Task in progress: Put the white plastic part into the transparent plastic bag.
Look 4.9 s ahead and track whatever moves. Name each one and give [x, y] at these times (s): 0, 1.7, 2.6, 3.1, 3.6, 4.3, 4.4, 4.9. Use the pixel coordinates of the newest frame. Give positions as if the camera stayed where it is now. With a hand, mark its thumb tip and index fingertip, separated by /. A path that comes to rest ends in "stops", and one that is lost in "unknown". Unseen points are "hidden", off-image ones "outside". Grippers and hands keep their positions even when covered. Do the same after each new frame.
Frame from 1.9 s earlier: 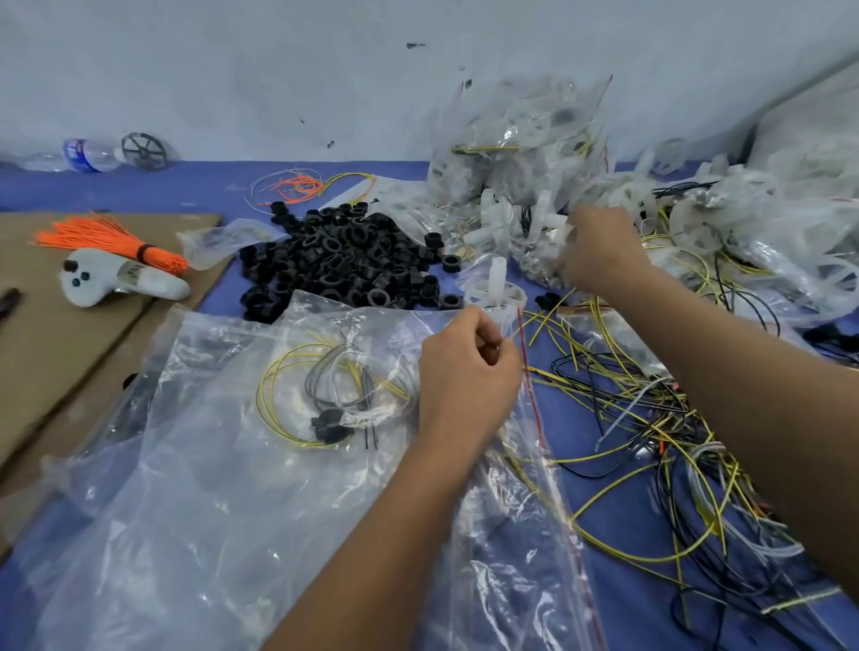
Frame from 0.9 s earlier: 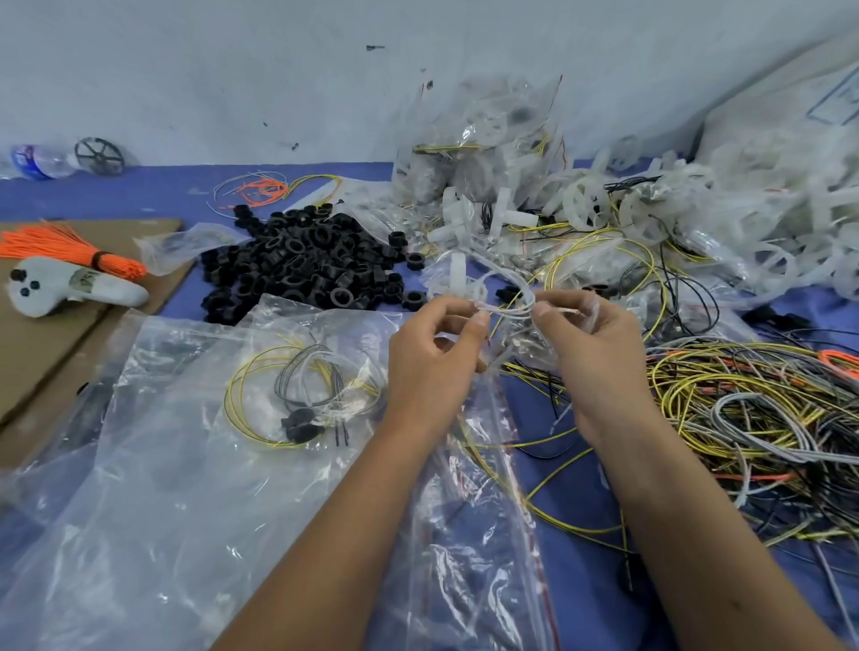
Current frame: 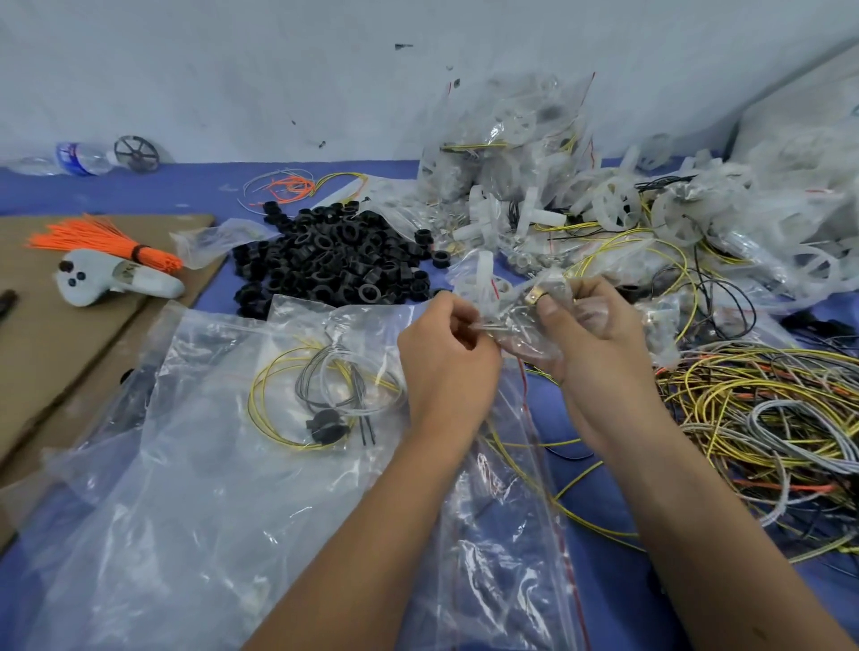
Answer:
clear zip bag with coiled cables: [362, 373] [413, 369] [412, 370] [392, 387] [392, 387] [383, 382] stops
small packet of metal hardware: [534, 319] [440, 368] [409, 383] [385, 385] [378, 388] [369, 386] [368, 385] [363, 381]
white plastic wheel with stem: [483, 282] [483, 282] [483, 282] [483, 282] [483, 282] [529, 260] [529, 267] [507, 332]
left hand: [482, 333]/[484, 324] [551, 339]/[559, 333] [539, 326]/[540, 332] [511, 324]/[513, 332] [515, 340]/[510, 351] [482, 328]/[486, 339] [478, 323]/[484, 336] [468, 297]/[475, 308]
right hand: [537, 304]/[550, 296] [539, 339]/[527, 339] [560, 288]/[494, 312] [538, 289]/[454, 328] [559, 282]/[540, 306] [566, 249]/[559, 244] [571, 268]/[561, 274] [537, 305]/[538, 316]

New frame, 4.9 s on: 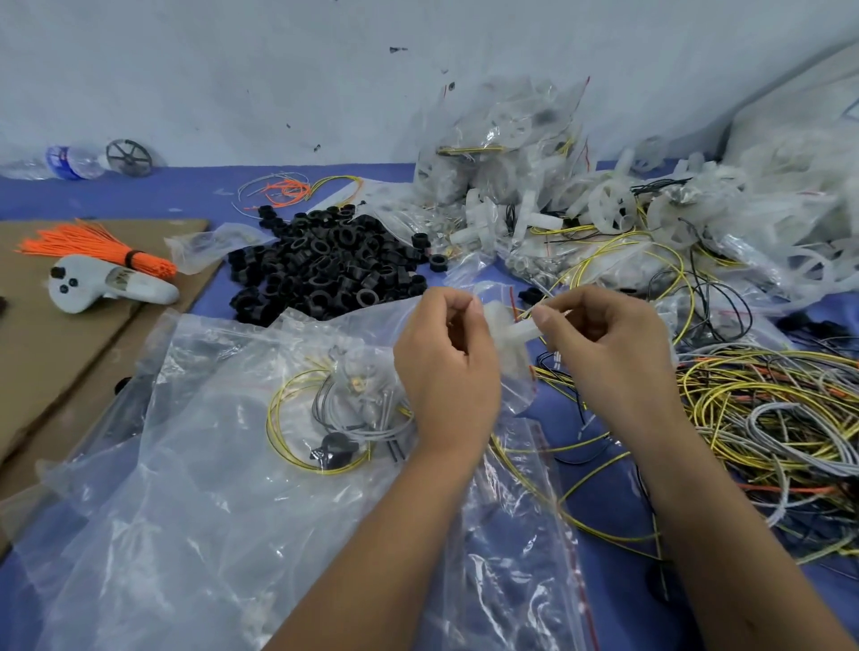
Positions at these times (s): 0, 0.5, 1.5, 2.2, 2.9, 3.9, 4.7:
clear zip bag with coiled cables: [378, 383] [387, 378] [398, 376] [376, 394] [375, 386] stops
small packet of metal hardware: [362, 387] [370, 384] [368, 391] [336, 415] [342, 404] stops
white plastic wheel with stem: [507, 336] [478, 340] [414, 350] [395, 400] [378, 362] [381, 352] [372, 355]
white plastic wheel with stem: [533, 219] [533, 219] [533, 219] [533, 219] [533, 219] [535, 212] [541, 298]
left hand: [468, 301]/[475, 313] [517, 309]/[517, 313] [525, 317]/[526, 318] [509, 309]/[514, 313] [512, 319]/[518, 330] [507, 327]/[509, 340] [476, 308]/[487, 305]
right hand: [536, 309]/[538, 320] [501, 344]/[490, 340] [482, 360]/[468, 370] [543, 283]/[453, 322] [518, 301]/[474, 331] [530, 258]/[521, 196] [558, 309]/[555, 286]

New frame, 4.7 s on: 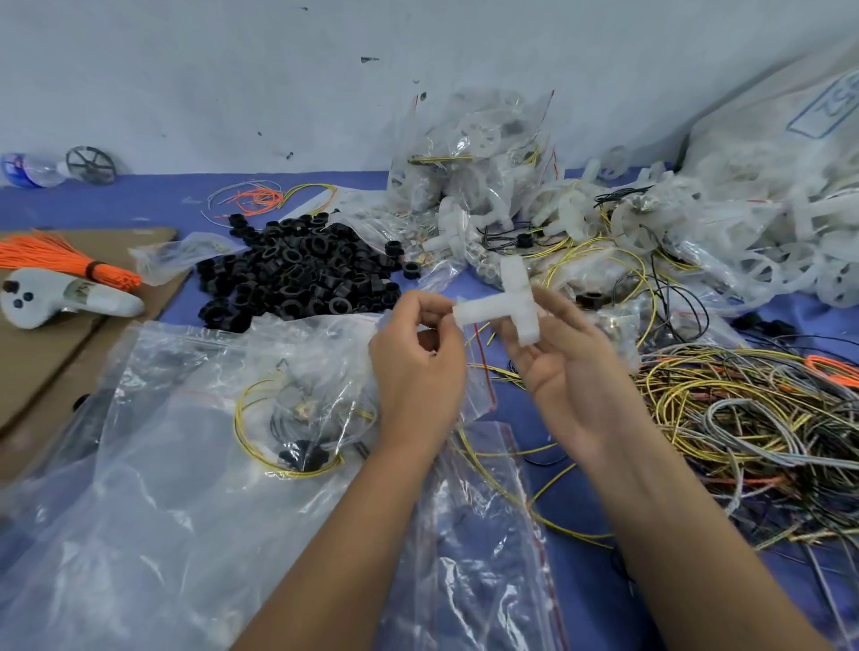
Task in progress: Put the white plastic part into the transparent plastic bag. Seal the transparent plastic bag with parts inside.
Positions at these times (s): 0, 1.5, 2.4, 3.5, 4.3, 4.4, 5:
clear zip bag with coiled cables: [342, 392] [356, 396] [393, 403] [457, 390] [461, 453] [460, 455] [465, 444]
small packet of metal hardware: [309, 409] [307, 419] hidden [453, 446] [477, 530] [476, 532] [478, 507]
white plastic wheel with stem: [342, 365] [330, 384] hidden [442, 413] [440, 469] [439, 472] [441, 455]
white plastic wheel with stem: [507, 305] [382, 382] [410, 382] [464, 357] [461, 411] [463, 410] [453, 403]
left hand: [446, 316]/[456, 313] [481, 325]/[493, 314] [427, 262]/[418, 301] [477, 289]/[446, 317] [417, 298]/[424, 321] [413, 307]/[419, 316] [410, 299]/[417, 314]
right hand: [524, 315]/[521, 293] [456, 383]/[451, 382] [450, 358]/[433, 378] [499, 302]/[467, 333] [517, 319]/[499, 339] [522, 319]/[510, 329] [532, 314]/[525, 333]

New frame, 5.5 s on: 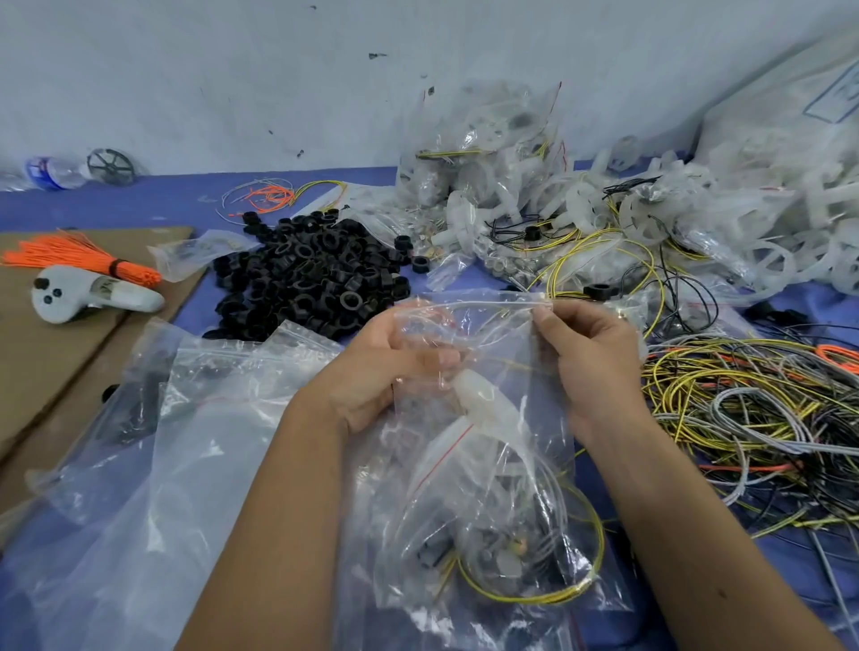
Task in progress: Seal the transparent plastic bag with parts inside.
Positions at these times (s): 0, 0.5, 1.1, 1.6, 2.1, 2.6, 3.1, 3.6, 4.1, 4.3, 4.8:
white plastic wheel with stem: [494, 419] [481, 424] [480, 423] stops
left hand: [462, 363]/[442, 322] [431, 305]/[427, 321] [410, 320]/[393, 327] [487, 318]/[485, 314] [494, 324]/[493, 318] [492, 321]/[488, 321] [493, 321]/[491, 322] [484, 325]/[477, 329] [478, 324]/[471, 325] [483, 321]/[475, 322] [477, 328]/[471, 326]
right hand: [533, 308]/[528, 313] [541, 298]/[531, 308] [542, 298]/[536, 314] [509, 312]/[502, 311] [500, 313]/[497, 309] [503, 310]/[501, 310] [506, 310]/[504, 312] [515, 306]/[510, 315] [512, 307]/[511, 316] [501, 309]/[499, 317] [501, 317]/[499, 326]

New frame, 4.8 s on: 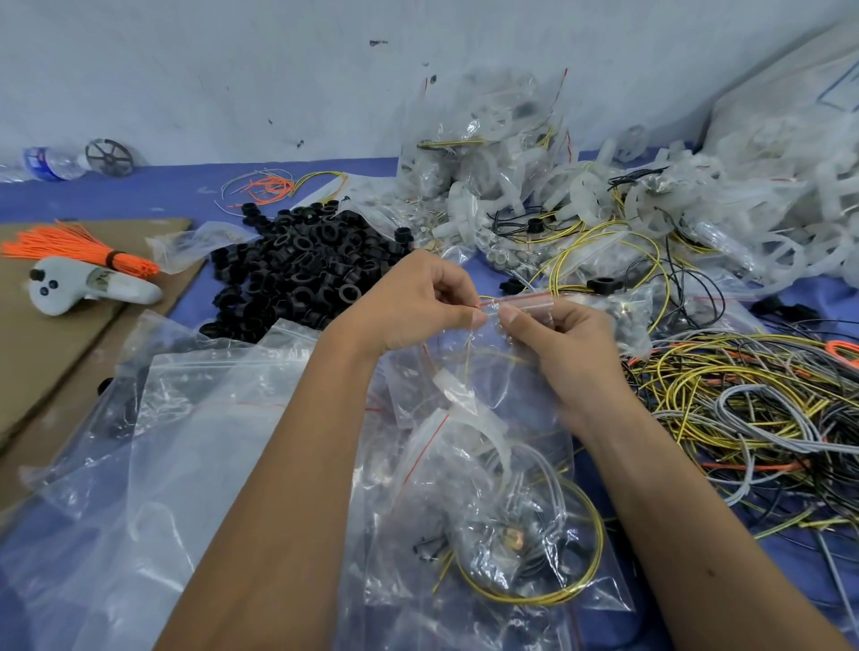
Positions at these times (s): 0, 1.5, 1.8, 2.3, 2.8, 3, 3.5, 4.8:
clear zip bag with coiled cables: [490, 459] [495, 458] [495, 457] [493, 456] [492, 454] [490, 455] [486, 455] [482, 435]
small packet of metal hardware: [499, 536] [500, 532] [501, 534] [500, 531] [500, 529] [501, 532] [504, 529] [498, 513]
left hand: [477, 321]/[471, 320] [469, 314]/[463, 320] [465, 311]/[462, 311] [453, 306]/[448, 315] [434, 302]/[427, 306] [432, 305]/[427, 305] [412, 300]/[413, 302] [415, 295]/[409, 304]
right hand: [502, 311]/[501, 320] [493, 315]/[492, 314] [493, 318]/[495, 316] [490, 316]/[492, 312] [487, 277]/[505, 247] [442, 299]/[451, 303] [430, 303]/[434, 303] [454, 299]/[461, 303]

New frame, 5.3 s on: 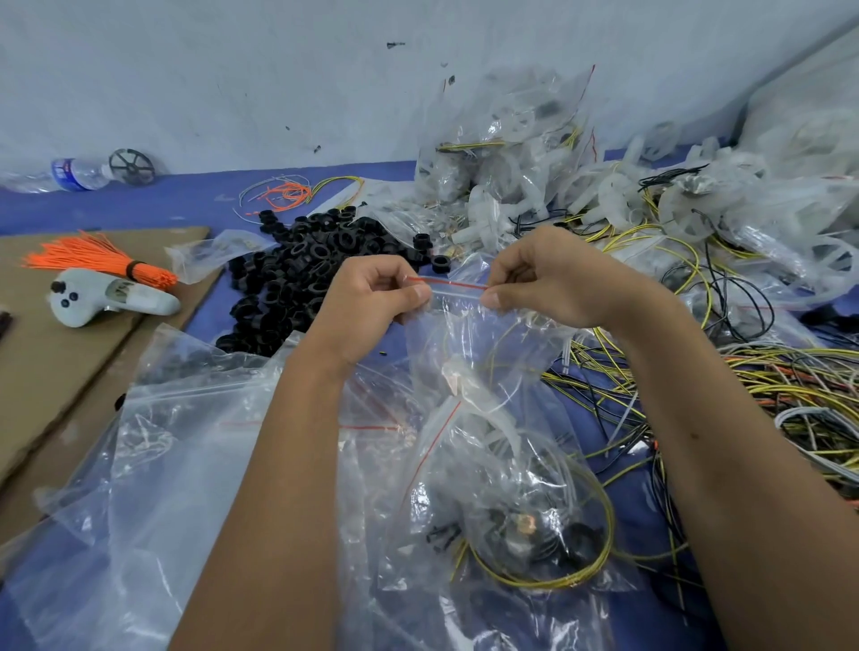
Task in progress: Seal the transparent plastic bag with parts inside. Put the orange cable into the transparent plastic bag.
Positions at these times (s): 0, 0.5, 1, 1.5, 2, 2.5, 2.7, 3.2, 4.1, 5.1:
clear zip bag with coiled cables: [497, 443] [489, 418] [458, 348] [489, 55] [496, 92] stops
small packet of metal hardware: [514, 523] [500, 497] [458, 400] hidden hidden hidden hidden hidden hidden hidden
white plastic wheel with stem: [466, 466] [458, 441] [434, 366] hidden hidden hidden hidden hidden hidden hidden
white plastic wheel with stem: [483, 405] [479, 385] [481, 309] hidden hidden hidden hidden hidden hidden hidden
empty clear zip bag: hidden hidden [471, 512] [471, 512] [401, 408] [443, 339] [496, 276] [509, 255] [416, 326] [418, 368]
left hand: [422, 292]/[417, 302] [449, 298]/[443, 316] [438, 270]/[445, 286] [414, 252]/[418, 280] [412, 389]/[424, 357] [445, 271]/[433, 254] [448, 274]/[427, 259] [375, 215]/[374, 214] [320, 283]/[300, 289] [448, 314]/[445, 329]
right hand: [481, 300]/[493, 306] [490, 285]/[521, 298] [476, 307]/[459, 307] outside/[534, 49] [430, 323]/[445, 336] [474, 355]/[480, 356] [550, 293]/[544, 305] [629, 269]/[610, 270] [529, 329]/[549, 369] [510, 357]/[503, 332]

